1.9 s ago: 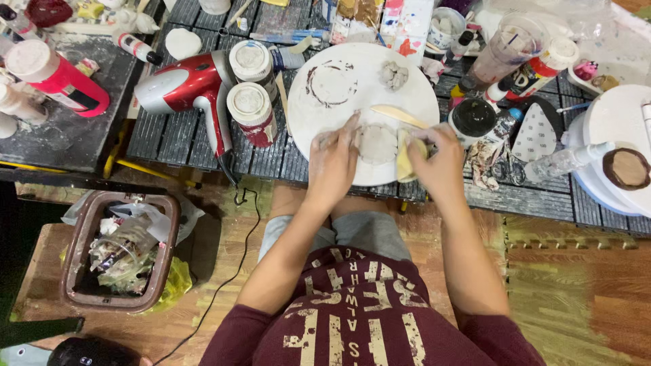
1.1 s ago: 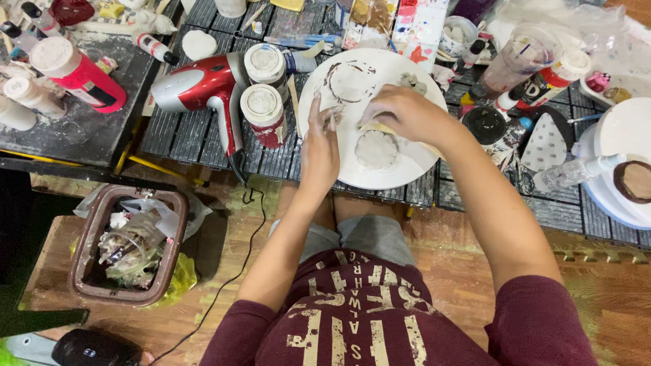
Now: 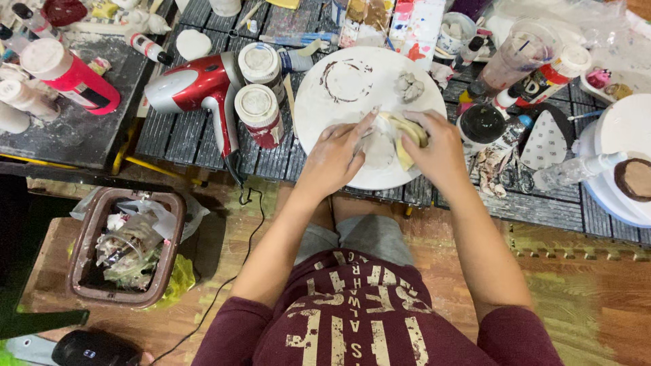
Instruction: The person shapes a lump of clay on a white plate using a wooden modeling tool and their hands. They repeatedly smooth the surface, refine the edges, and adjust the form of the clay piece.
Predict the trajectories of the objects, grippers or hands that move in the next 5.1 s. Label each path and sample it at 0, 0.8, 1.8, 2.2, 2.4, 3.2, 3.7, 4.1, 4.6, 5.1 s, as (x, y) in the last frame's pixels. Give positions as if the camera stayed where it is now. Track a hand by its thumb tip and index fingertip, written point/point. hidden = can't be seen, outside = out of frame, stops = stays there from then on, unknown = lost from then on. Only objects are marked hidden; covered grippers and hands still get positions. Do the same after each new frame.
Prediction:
yellow sponge: (408, 142) (381, 124) (414, 115) (398, 125) (405, 130) (421, 133) (429, 130) (452, 143) (455, 151) (431, 172)
left hand: (360, 156)/(372, 110) (351, 148)/(335, 100) (362, 158)/(378, 115) (363, 162)/(369, 118) (365, 162)/(368, 117) (367, 166)/(378, 123) (370, 167)/(379, 124) (382, 165)/(403, 121) (383, 169)/(406, 125) (376, 168)/(396, 134)
right hand: (404, 136)/(406, 115) (386, 132)/(376, 118) (409, 122)/(408, 102) (399, 136)/(392, 114) (401, 139)/(396, 120) (415, 142)/(414, 124) (419, 139)/(419, 124) (435, 149)/(439, 134) (438, 151)/(444, 138) (421, 168)/(429, 148)

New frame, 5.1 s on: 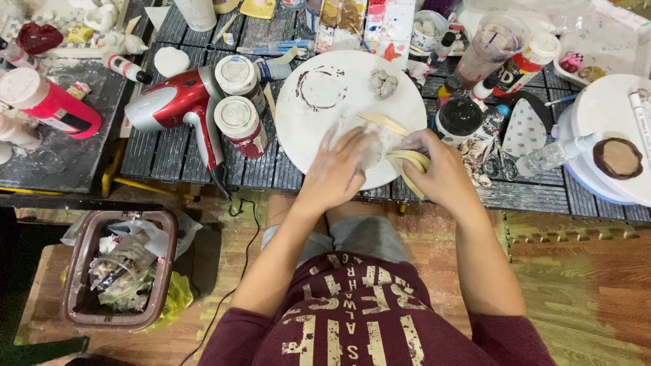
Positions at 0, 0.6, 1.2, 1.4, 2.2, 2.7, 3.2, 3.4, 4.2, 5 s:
yellow sponge: (412, 168) (426, 155) (415, 166) (392, 170) (381, 171) (413, 169) (428, 170) (429, 171) (428, 169) (428, 174)
flat scalloped clay disc: (367, 151) (361, 146) (349, 145) (345, 148) (340, 152) (341, 154) (344, 155) (345, 155) (349, 151) (312, 144)
left hand: (359, 168)/(374, 134) (350, 169)/(359, 131) (359, 183)/(333, 125) (360, 186)/(334, 124) (363, 194)/(340, 129) (364, 172)/(335, 127) (355, 169)/(324, 118) (355, 164)/(324, 116) (351, 164)/(329, 118) (346, 179)/(315, 133)
right hand: (402, 164)/(407, 144) (413, 143)/(426, 124) (406, 172)/(410, 158) (385, 177)/(384, 163) (375, 179)/(376, 164) (397, 171)/(406, 163) (420, 168)/(430, 161) (420, 171)/(430, 163) (420, 166)/(433, 160) (423, 163)/(440, 157)

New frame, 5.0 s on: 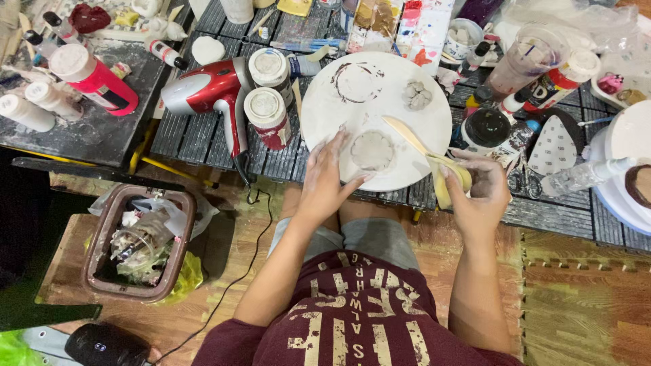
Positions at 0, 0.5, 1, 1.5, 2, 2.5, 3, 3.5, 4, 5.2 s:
yellow sponge: (451, 181) (446, 184) (425, 186) (346, 86) (347, 101) stops
wooden modeling tool: (410, 138) (410, 138) (410, 138) (410, 138) (400, 147) (422, 151) (440, 158) (399, 140) (382, 128) (431, 112)
left hand: (365, 178)/(339, 130) (343, 177)/(326, 137) (336, 170)/(312, 131) (354, 161)/(304, 105) (330, 166)/(313, 142) (352, 186)/(352, 163) (352, 178)/(338, 153) (344, 173)/(334, 150) (344, 173)/(331, 152) (349, 186)/(354, 167)
right hand: (447, 169)/(465, 164) (447, 176)/(467, 170) (427, 171)/(447, 162) (343, 93)/(340, 69) (401, 174)/(413, 156) (436, 171)/(439, 162) (463, 153)/(457, 155) (409, 132)/(407, 140) (382, 128)/(386, 131) (440, 100)/(439, 103)

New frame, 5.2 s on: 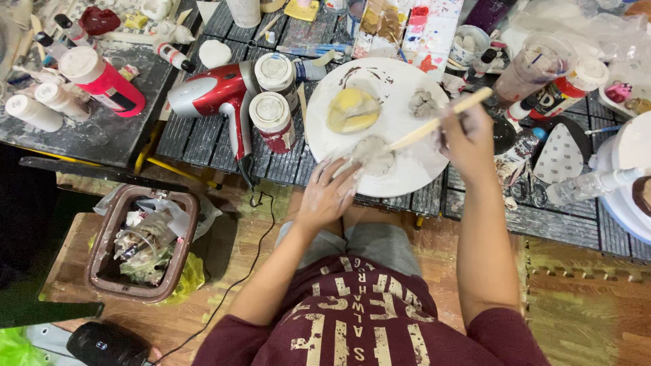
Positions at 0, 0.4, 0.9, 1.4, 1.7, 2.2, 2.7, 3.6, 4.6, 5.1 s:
wooden modeling tool: (437, 121) (473, 160) (468, 157) (414, 164) (414, 164) (422, 160) (413, 154) (431, 181) (436, 195) (420, 208)
flat scalloped clay disc: (373, 156) (373, 156) (373, 156) (373, 156) (373, 156) (373, 156) (373, 156) (380, 156) (386, 161) (384, 161)
left hand: (353, 191)/(359, 173) (357, 210)/(369, 192) (358, 208)/(353, 171) (355, 202)/(344, 167) (357, 203)/(343, 167) (358, 183)/(321, 139) (363, 176)/(326, 123) (378, 180)/(366, 127) (385, 179)/(375, 130) (385, 179)/(377, 130)
right hand: (446, 108)/(445, 111) (488, 148)/(480, 157) (480, 154)/(469, 154) (417, 165)/(415, 163) (416, 165)/(414, 164) (426, 162)/(423, 161) (421, 157)/(414, 146) (437, 190)/(439, 180) (455, 193)/(450, 199) (420, 215)/(418, 210)

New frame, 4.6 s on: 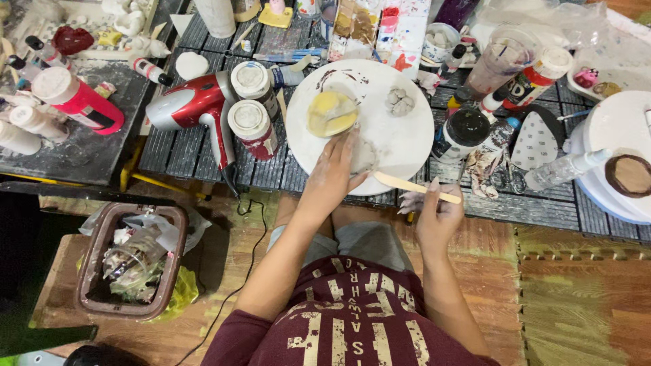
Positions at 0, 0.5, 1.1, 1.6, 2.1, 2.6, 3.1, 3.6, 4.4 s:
wooden modeling tool: (417, 188) (404, 202) (383, 209) (377, 209) (393, 209) (384, 206) (380, 196) (378, 172) (458, 130)
flat scalloped clay disc: (361, 157) (361, 157) (361, 159) (361, 159) (361, 161) (363, 160) (360, 160) (376, 153) (402, 147)
left hand: (367, 176)/(353, 129) (367, 176)/(355, 128) (365, 167)/(353, 129) (355, 161)/(352, 129) (354, 159)/(348, 129) (353, 158)/(348, 127) (343, 157)/(343, 124) (329, 156)/(321, 137) (406, 170)/(402, 122)
right hand: (434, 184)/(431, 191) (404, 209)/(402, 204) (381, 225)/(384, 214) (381, 224)/(385, 224) (400, 225)/(399, 228) (385, 220)/(385, 220) (387, 210)/(392, 204) (396, 203)/(379, 209) (473, 161)/(451, 163)

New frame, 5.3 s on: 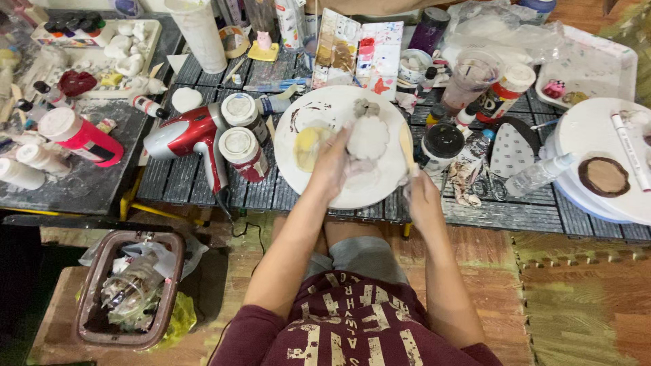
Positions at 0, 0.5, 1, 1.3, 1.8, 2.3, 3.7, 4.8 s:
yellow sponge: (312, 147) (312, 147) (312, 147) (312, 147) (312, 147) (312, 147) (297, 144) (304, 151)
wooden modeling tool: (408, 153) (395, 141) stops
flat scalloped clay disc: (367, 138) (372, 160) (365, 162) (362, 161) (366, 169) (346, 169) (274, 175) (284, 172)
left hand: (346, 130)/(360, 131) (337, 153)/(365, 151) (347, 162)/(356, 145) (341, 159)/(352, 147) (329, 158)/(356, 153) (325, 158)/(345, 140) (248, 182)/(256, 153) (258, 176)/(270, 150)
right hand: (417, 174)/(407, 181) (363, 192)/(399, 136) (349, 184)/(381, 136) (344, 182)/(376, 135) (346, 188)/(385, 149) (345, 201)/(370, 147) (303, 171)/(308, 112) (308, 159)/(313, 129)

